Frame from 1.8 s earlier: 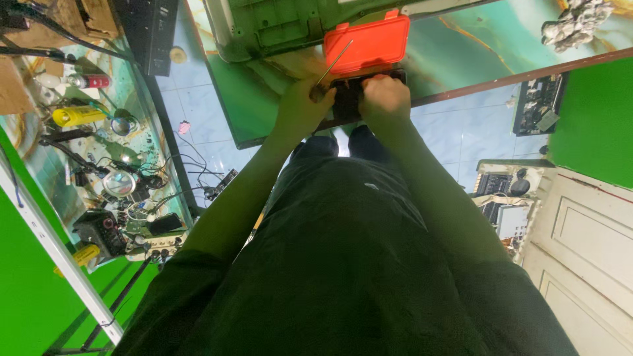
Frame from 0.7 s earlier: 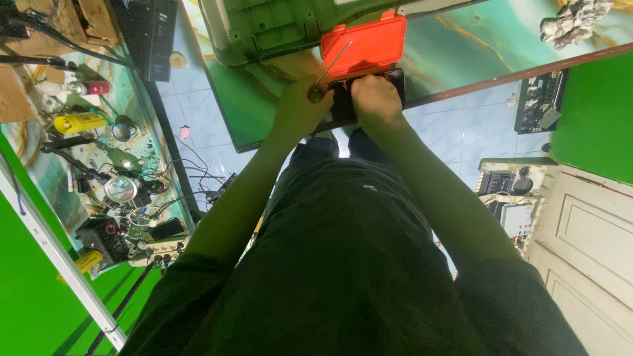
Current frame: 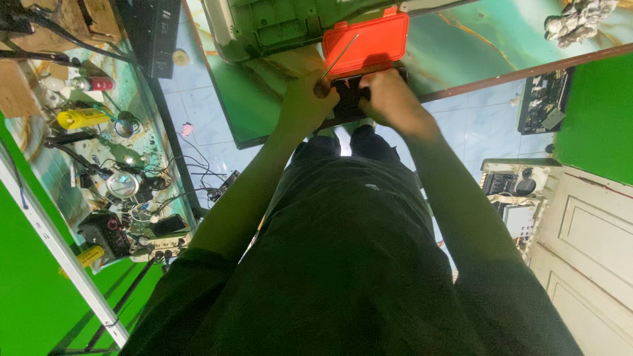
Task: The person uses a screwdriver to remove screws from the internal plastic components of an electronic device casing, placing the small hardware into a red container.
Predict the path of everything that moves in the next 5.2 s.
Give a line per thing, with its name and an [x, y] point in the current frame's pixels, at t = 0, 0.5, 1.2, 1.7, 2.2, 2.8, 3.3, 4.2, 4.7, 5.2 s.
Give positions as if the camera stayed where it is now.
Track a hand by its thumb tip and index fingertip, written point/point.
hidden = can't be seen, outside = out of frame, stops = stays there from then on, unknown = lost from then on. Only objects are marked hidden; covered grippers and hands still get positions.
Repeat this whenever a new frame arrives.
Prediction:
orange-handled screwdriver: [325, 77] [336, 87] [343, 85] [332, 81] [320, 81] [318, 85] [320, 85] [326, 90] stops
left hand: [336, 93]/[327, 89] [352, 98]/[346, 97] [370, 98]/[372, 96] [352, 77]/[362, 88] [331, 75]/[344, 86] [338, 92]/[332, 91] [337, 98]/[330, 95] [342, 104]/[333, 99] [345, 105]/[335, 101] [345, 106]/[335, 105]
right hand: [363, 98]/[359, 85] [383, 98]/[379, 95] [393, 99]/[380, 91] [381, 97]/[381, 95] [400, 85]/[393, 82] [410, 97]/[409, 92] [407, 100]/[408, 95] [372, 102]/[380, 94] [373, 107]/[377, 96] [399, 102]/[396, 93]

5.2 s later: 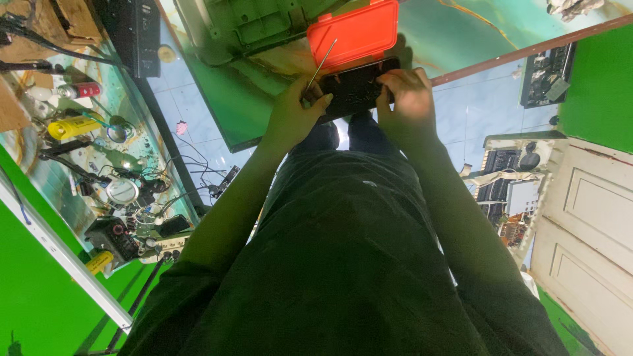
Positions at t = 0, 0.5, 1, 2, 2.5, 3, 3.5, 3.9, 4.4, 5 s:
orange-handled screwdriver: [311, 84] [309, 80] [307, 76] [313, 73] [320, 77] [322, 79] [318, 74] [317, 67] [316, 64] [353, 102]
left hand: [329, 99]/[319, 98] [321, 89]/[318, 86] [323, 87]/[319, 87] [329, 85]/[325, 87] [329, 85]/[328, 76] [328, 83]/[328, 76] [324, 82]/[323, 80] [325, 77]/[321, 82] [328, 80]/[325, 81] [342, 93]/[358, 105]
right hand: [385, 90]/[381, 81] [399, 88]/[398, 79] [395, 90]/[394, 82] [391, 93]/[390, 85] [375, 82]/[374, 76] [360, 78]/[362, 81] [358, 85]/[358, 75] [359, 82]/[362, 72] [349, 74]/[351, 66] [360, 101]/[360, 92]

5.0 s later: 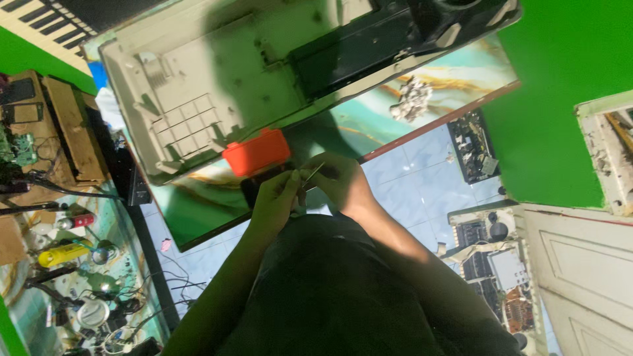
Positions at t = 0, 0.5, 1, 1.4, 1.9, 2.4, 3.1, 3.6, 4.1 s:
orange-handled screwdriver: [306, 180] [342, 192] [390, 162] [392, 138] [451, 91] [474, 59] [492, 37] [479, 46] [471, 49]
left hand: [297, 175]/[310, 181] [334, 189]/[342, 197] [379, 154]/[385, 157] [396, 101]/[401, 110] [402, 72]/[400, 72] [413, 62]/[405, 59] [409, 54]/[406, 51] [410, 56]/[407, 56] [410, 58]/[407, 57]
right hand: [308, 177]/[308, 172] [365, 196]/[367, 173] [396, 172]/[393, 140] [409, 139]/[411, 111] [429, 71]/[424, 57] [444, 51]/[439, 48] [454, 37]/[454, 36] [452, 45]/[449, 50] [441, 47]/[438, 44]

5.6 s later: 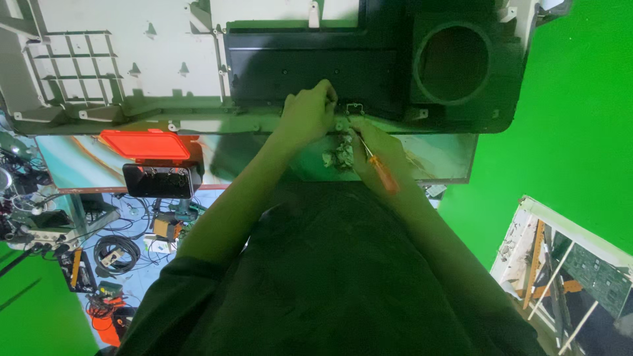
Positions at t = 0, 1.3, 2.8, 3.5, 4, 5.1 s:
orange-handled screwdriver: [373, 158] [388, 132] [377, 119] [390, 118] [392, 115] [404, 107]
left hand: [332, 105]/[333, 99] [334, 107]/[334, 103] [330, 95]/[333, 87] [319, 105]/[318, 103] [323, 109]/[323, 110] [323, 109]/[329, 106]
right hand: [353, 137]/[354, 129] [357, 118]/[359, 115] [352, 114]/[354, 110] [357, 112]/[359, 112] [361, 112]/[361, 109] [362, 106]/[359, 107]

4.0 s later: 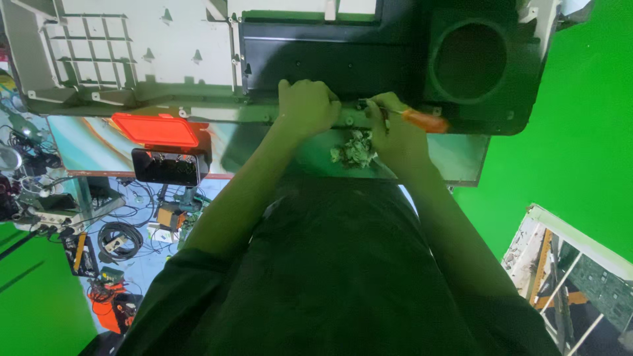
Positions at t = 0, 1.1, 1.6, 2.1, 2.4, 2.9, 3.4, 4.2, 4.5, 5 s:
orange-handled screwdriver: [404, 114] [416, 107] [398, 117] [381, 113] [373, 114] [373, 107] [376, 111] [415, 103] [426, 109] [381, 116]
left hand: [333, 105]/[333, 106] [333, 106]/[339, 103] [308, 108]/[308, 108] [275, 99]/[285, 103] [261, 99]/[274, 97] [269, 101]/[280, 98] [270, 96]/[278, 93] [266, 88]/[274, 86] [275, 93]/[285, 84] [249, 95]/[264, 82]
right hand: [372, 109]/[373, 107] [373, 103]/[370, 105] [365, 110]/[365, 106] [342, 110]/[342, 107] [338, 111]/[338, 106] [338, 104]/[340, 103] [341, 106]/[342, 103] [376, 93]/[375, 96] [389, 98]/[387, 98] [347, 111]/[345, 111]

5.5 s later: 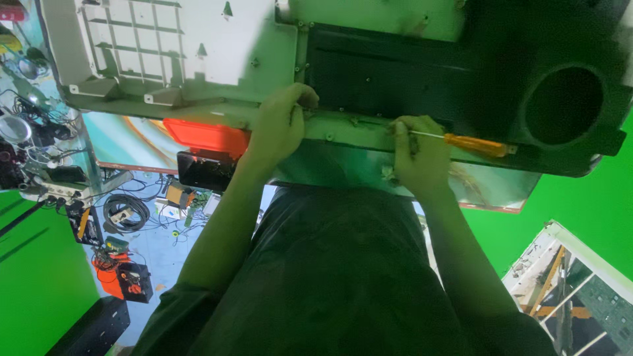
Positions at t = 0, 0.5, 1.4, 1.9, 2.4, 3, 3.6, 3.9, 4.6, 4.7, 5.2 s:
orange-handled screwdriver: [437, 136] [439, 149] [513, 155] [512, 153] [515, 154] [519, 159] [483, 158] [467, 156] [449, 158] [443, 159] [459, 167]
left hand: [294, 108]/[311, 99] [288, 109]/[304, 100] [334, 105]/[345, 96] [336, 108]/[340, 104] [336, 112]/[340, 108] [356, 151]/[343, 120] [334, 145]/[335, 120] [333, 145]/[335, 118] [338, 143]/[317, 95] [330, 143]/[310, 93] [313, 141]/[289, 91]
right hand: [399, 125]/[394, 126] [404, 132]/[401, 133] [470, 134]/[464, 131] [471, 132]/[464, 132] [474, 133]/[468, 132] [481, 135]/[476, 131] [440, 136]/[434, 135] [421, 136]/[416, 135] [413, 141]/[413, 138] [410, 142]/[410, 138] [427, 143]/[426, 140]

